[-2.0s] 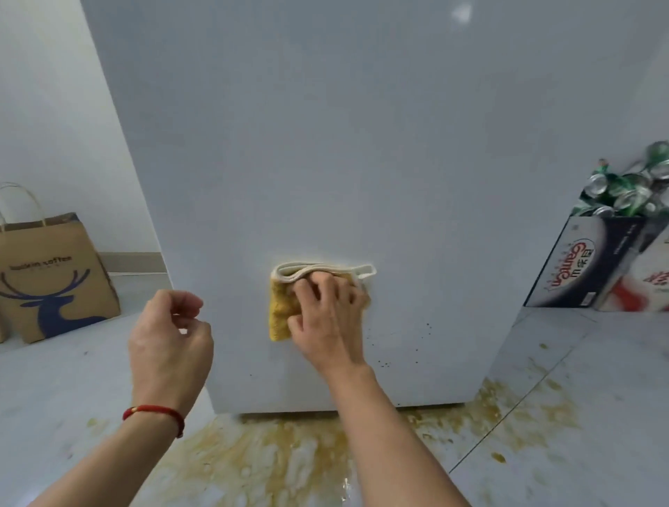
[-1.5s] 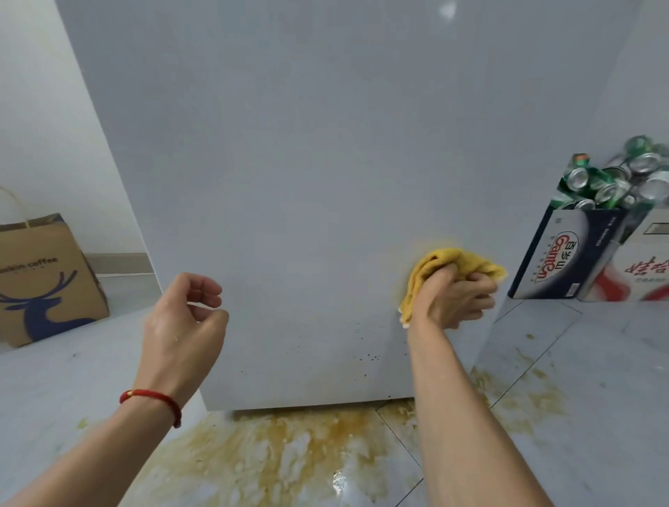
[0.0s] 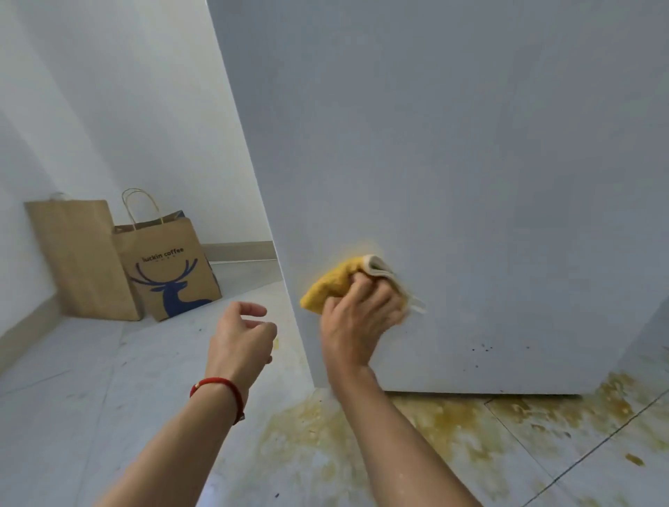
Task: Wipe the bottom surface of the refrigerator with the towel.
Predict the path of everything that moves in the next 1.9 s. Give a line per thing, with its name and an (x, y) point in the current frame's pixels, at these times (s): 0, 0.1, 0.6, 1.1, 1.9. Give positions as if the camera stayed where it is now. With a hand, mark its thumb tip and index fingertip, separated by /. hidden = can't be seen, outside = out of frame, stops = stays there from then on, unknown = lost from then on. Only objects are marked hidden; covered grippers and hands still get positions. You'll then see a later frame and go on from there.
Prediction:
yellow towel: (350, 282) (307, 294) (502, 310) (308, 322) (502, 319)
left hand: (267, 332)/(265, 313) (252, 332)/(249, 311) (300, 339)/(291, 313) (231, 350)/(221, 325) (346, 337)/(344, 313)
right hand: (348, 293)/(352, 282) (293, 310)/(284, 302) (492, 324)/(519, 317) (315, 324)/(307, 321) (481, 331)/(526, 315)

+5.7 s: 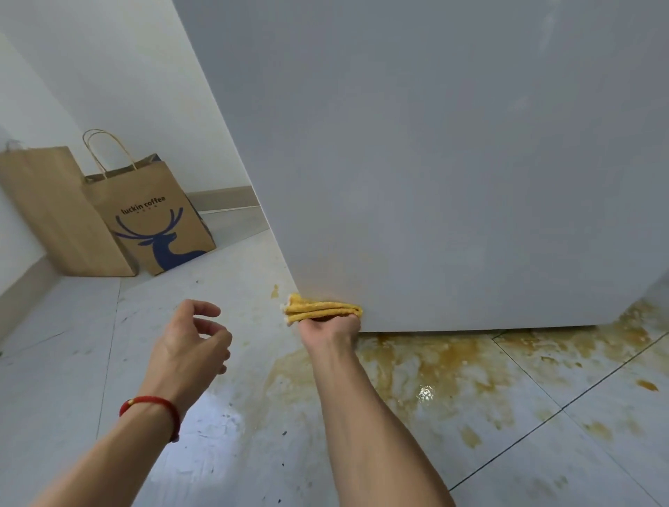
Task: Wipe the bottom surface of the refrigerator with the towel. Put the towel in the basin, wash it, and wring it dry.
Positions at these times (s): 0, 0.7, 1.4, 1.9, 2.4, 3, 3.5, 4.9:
yellow towel: (319, 309) (292, 303) (196, 378) outside hidden hidden hidden hidden
left hand: (217, 333)/(218, 313) (208, 344)/(207, 320) (153, 333)/(163, 339) outside unknown
right hand: (344, 303)/(328, 289) (309, 311)/(305, 302) (241, 338)/(193, 345) outside unknown

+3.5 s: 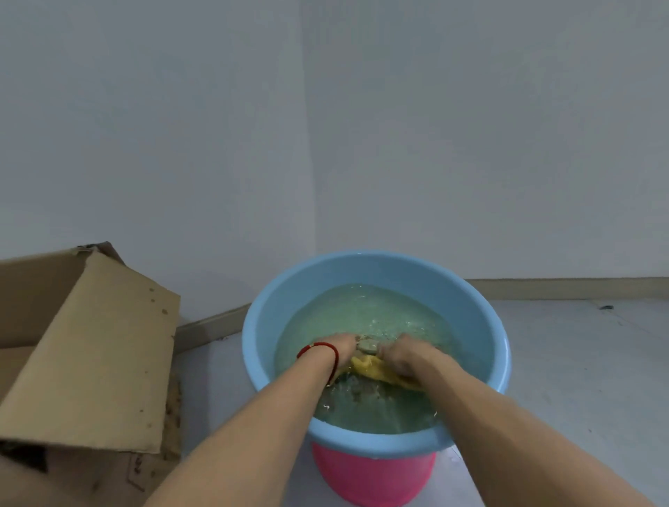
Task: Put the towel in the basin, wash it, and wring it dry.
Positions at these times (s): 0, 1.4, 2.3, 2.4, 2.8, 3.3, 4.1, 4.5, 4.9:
yellow towel: (376, 367) (376, 373) (366, 371) (371, 369) (361, 372) (364, 364) (378, 316) (366, 320) (362, 320)
left hand: (342, 341)/(334, 348) (353, 346)/(359, 361) (366, 350)/(379, 371) (366, 346)/(380, 368) (363, 355)/(378, 372) (334, 346)/(345, 356) (369, 278)/(363, 298) (369, 248)/(366, 266) (341, 327)/(330, 298)
right hand: (384, 346)/(406, 347) (377, 336)/(381, 346) (351, 330)/(350, 349) (342, 332)/(358, 345) (364, 337)/(366, 344) (391, 322)/(393, 315) (386, 280)/(397, 289) (362, 345)/(340, 282) (371, 300)/(349, 271)

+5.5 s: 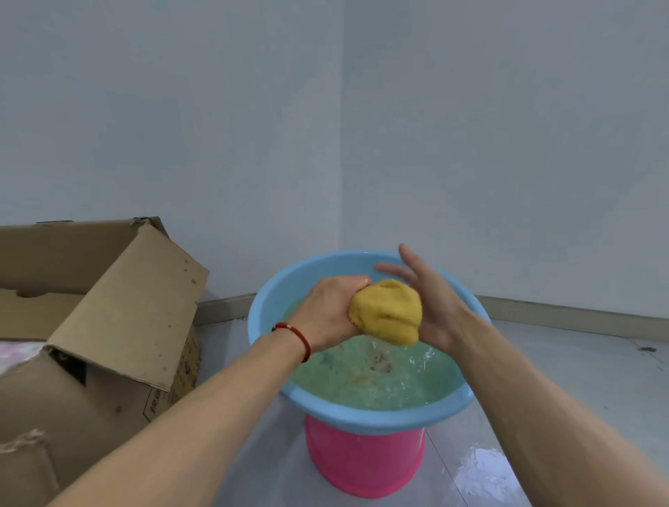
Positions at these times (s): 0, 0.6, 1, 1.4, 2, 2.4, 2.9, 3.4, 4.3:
yellow towel: (385, 310) (356, 331) (374, 332) (362, 324) (375, 327) (359, 326) (360, 326) (365, 330) (368, 324)
left hand: (369, 315)/(372, 306) (350, 357)/(357, 353) (350, 322)/(361, 317) (343, 314)/(350, 312) (350, 304)/(365, 303) (339, 319)/(341, 318) (350, 345)/(345, 333) (347, 287)/(360, 294) (360, 348)/(357, 338)
right hand: (395, 252)/(363, 276) (371, 339)/(364, 327) (372, 308)/(375, 316) (359, 351)/(365, 343) (377, 278)/(364, 314) (346, 347)/(353, 346) (349, 343)/(352, 316) (349, 346)/(328, 332) (365, 329)/(368, 306)

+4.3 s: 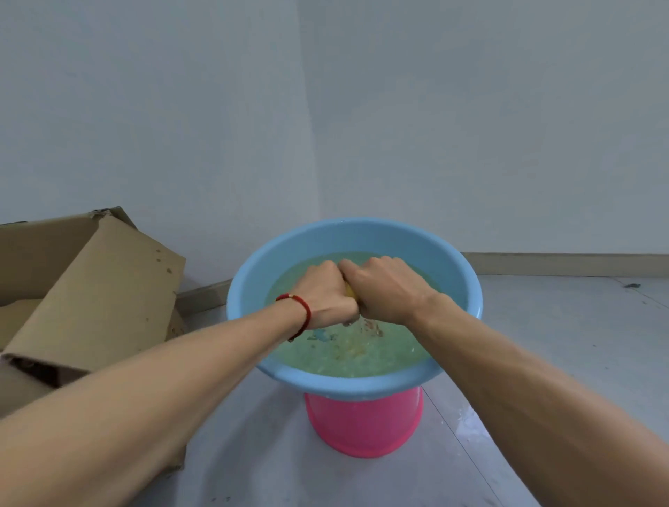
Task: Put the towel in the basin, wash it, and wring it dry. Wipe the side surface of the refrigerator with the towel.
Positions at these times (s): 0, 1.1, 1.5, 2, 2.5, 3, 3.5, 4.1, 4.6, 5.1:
yellow towel: (350, 292) (400, 74) hidden hidden hidden hidden hidden hidden hidden hidden
left hand: (344, 316)/(339, 307) (388, 83)/(392, 60) unknown
right hand: (348, 298)/(349, 274) (412, 69)/(399, 98) unknown

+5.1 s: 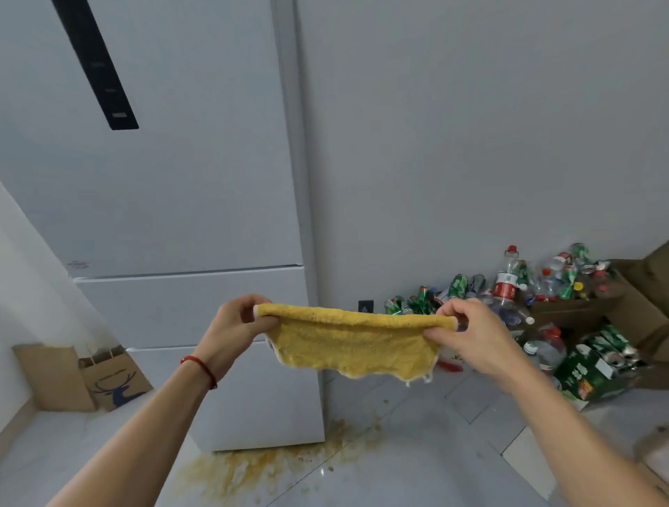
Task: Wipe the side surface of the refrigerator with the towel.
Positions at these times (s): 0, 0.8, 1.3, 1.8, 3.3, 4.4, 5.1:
yellow towel: (355, 340) (409, 307) (400, 232) (328, 60) outside (309, 250) (310, 265)
left hand: (275, 320)/(275, 316) (387, 275)/(380, 287) (414, 213)/(398, 214) (258, 40)/(267, 27) outside (251, 205)/(263, 189) (271, 220)/(283, 209)
right hand: (426, 332)/(435, 329) (413, 272)/(413, 275) (408, 209)/(385, 229) (328, 41)/(317, 24) (250, 9)/outside (295, 261)/(306, 234) (308, 267)/(307, 248)

